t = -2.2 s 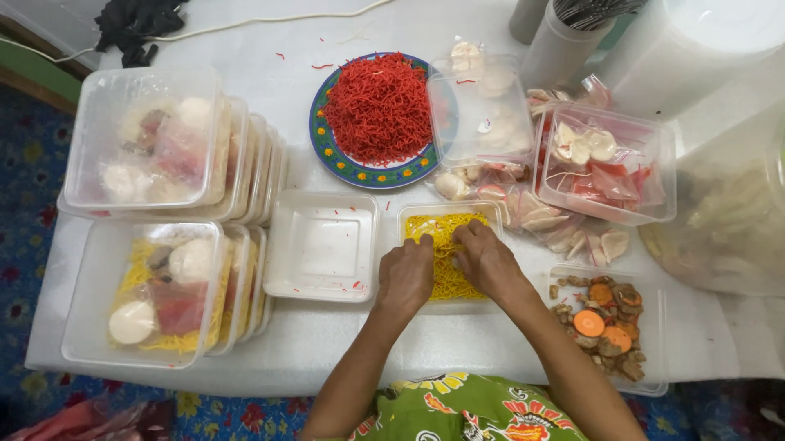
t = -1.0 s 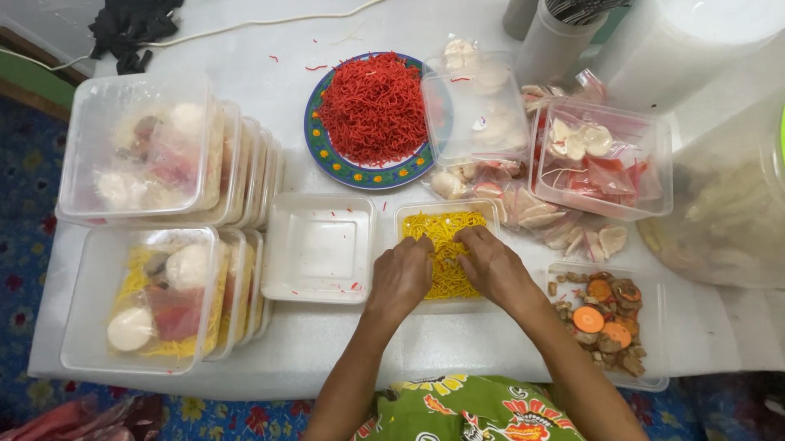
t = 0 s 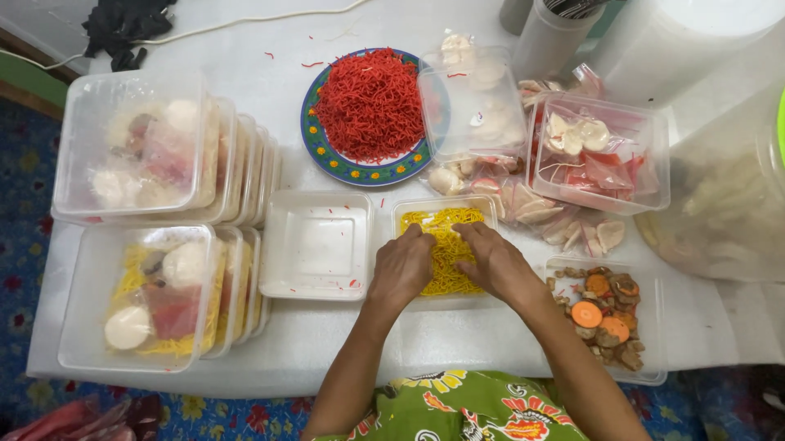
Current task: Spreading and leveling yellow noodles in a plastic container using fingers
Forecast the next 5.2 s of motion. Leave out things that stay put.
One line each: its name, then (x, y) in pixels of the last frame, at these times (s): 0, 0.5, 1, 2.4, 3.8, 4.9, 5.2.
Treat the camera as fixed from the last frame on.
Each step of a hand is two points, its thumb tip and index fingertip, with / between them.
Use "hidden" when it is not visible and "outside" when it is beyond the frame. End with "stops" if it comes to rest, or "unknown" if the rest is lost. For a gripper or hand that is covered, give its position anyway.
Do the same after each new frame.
left hand: (417, 258)/(430, 249) (414, 260)/(426, 239) (416, 264)/(429, 243) (452, 265)/(465, 256) (413, 268)/(421, 247) (431, 256)/(447, 241) (438, 250)/(451, 237)
right hand: (462, 265)/(454, 229) (461, 256)/(450, 231) (455, 245)/(447, 226) (495, 262)/(489, 251) stops

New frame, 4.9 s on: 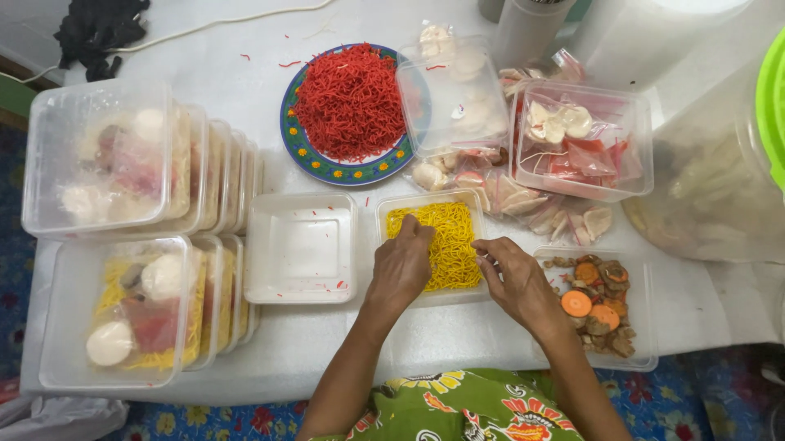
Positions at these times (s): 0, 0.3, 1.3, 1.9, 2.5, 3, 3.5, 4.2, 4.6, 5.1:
yellow noodles: (434, 246) (434, 246) (425, 246) (416, 249) (414, 250) (414, 247) (417, 246) stops
left hand: (414, 254)/(429, 238) (420, 248)/(434, 234) (391, 287)/(406, 282) (376, 280)/(391, 263) (404, 283)/(408, 277) (401, 250)/(410, 239) (403, 249)/(409, 233) (391, 258)/(403, 241) (400, 275)/(408, 262) (401, 273)/(407, 263)
right hand: (479, 259)/(475, 246) (478, 261)/(473, 247) (452, 284)/(441, 255) (420, 268)/(413, 260) (432, 290)/(425, 258) (439, 247)/(429, 234) (438, 242)/(429, 232) (433, 248)/(422, 227) (436, 268)/(435, 256) (440, 270)/(433, 258)

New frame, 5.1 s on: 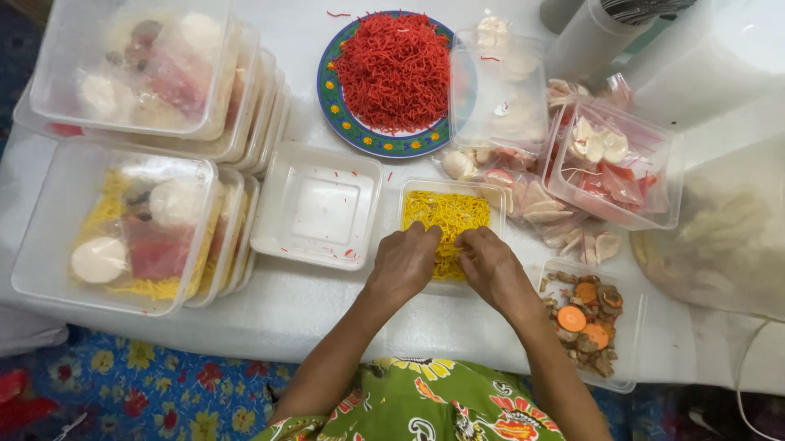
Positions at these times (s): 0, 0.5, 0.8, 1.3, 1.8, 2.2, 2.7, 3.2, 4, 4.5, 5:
left hand: (425, 252)/(431, 244) (421, 243)/(428, 229) (420, 221)/(428, 209) (428, 230)/(429, 224) (423, 228)/(431, 213) (433, 233)/(440, 218) (430, 230)/(435, 217) (427, 227)/(434, 214) (439, 226)/(446, 215) (435, 234)/(444, 220) (429, 238)/(435, 225)
right hand: (462, 258)/(458, 245) (443, 232)/(436, 217) (460, 213)/(455, 196) (458, 231)/(452, 205) (467, 231)/(463, 216) (458, 240)/(455, 224) (459, 238)/(452, 212) (460, 243)/(456, 211) (469, 235)/(465, 219) (462, 241)/(456, 225) (454, 240)/(446, 215)

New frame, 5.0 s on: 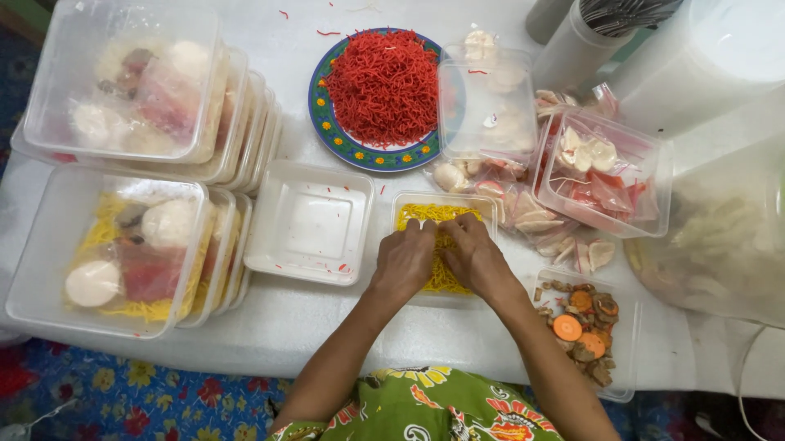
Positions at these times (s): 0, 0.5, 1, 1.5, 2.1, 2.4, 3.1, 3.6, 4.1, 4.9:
left hand: (422, 251)/(427, 237) (420, 246)/(424, 232) (423, 237)/(422, 224) (417, 233)/(418, 224) (423, 264)/(425, 246) (419, 271)/(421, 262) (420, 250)/(425, 241) (422, 237)/(431, 222) (420, 245)/(428, 229) (412, 241)/(420, 229)
right hand: (447, 252)/(438, 227) (449, 251)/(442, 225) (452, 244)/(447, 214) (459, 249)/(455, 221) (457, 270)/(457, 237) (456, 278)/(451, 251) (465, 256)/(455, 235) (458, 235)/(452, 223) (459, 246)/(451, 230) (457, 245)/(450, 222)

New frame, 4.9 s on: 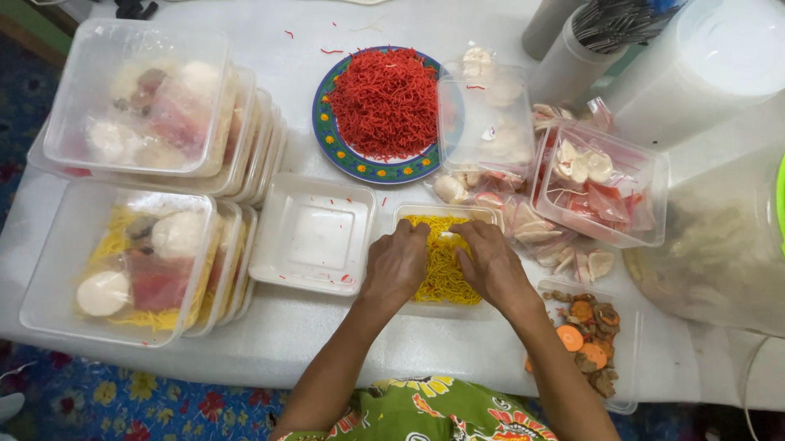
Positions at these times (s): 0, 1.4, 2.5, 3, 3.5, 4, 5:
left hand: (414, 251)/(421, 239) (421, 261)/(428, 248) (425, 255)/(432, 242) (432, 243)/(439, 232) (425, 253)/(430, 247) (426, 263)/(434, 250) (422, 272)/(428, 251)
right hand: (458, 255)/(451, 232) (450, 279)/(443, 247) (450, 266)/(443, 239) (459, 250)/(452, 238) (456, 257)/(447, 246) (457, 267)/(447, 250) (447, 300)/(450, 253)

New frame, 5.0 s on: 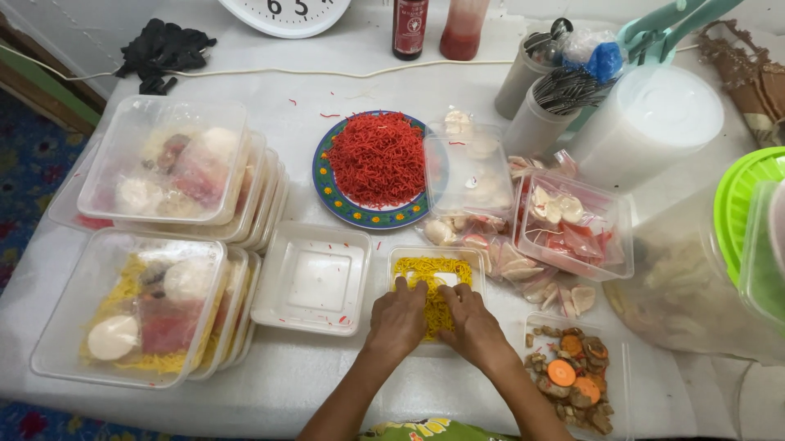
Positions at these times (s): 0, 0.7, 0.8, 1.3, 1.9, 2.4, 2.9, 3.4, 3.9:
right hand: (441, 336)/(442, 290) (442, 329)/(439, 300) (447, 323)/(440, 300) (435, 326)/(437, 291) (442, 318)/(435, 288) (449, 303)/(438, 281) (450, 304)/(441, 288) (448, 311)/(441, 296) (442, 317)/(435, 299)

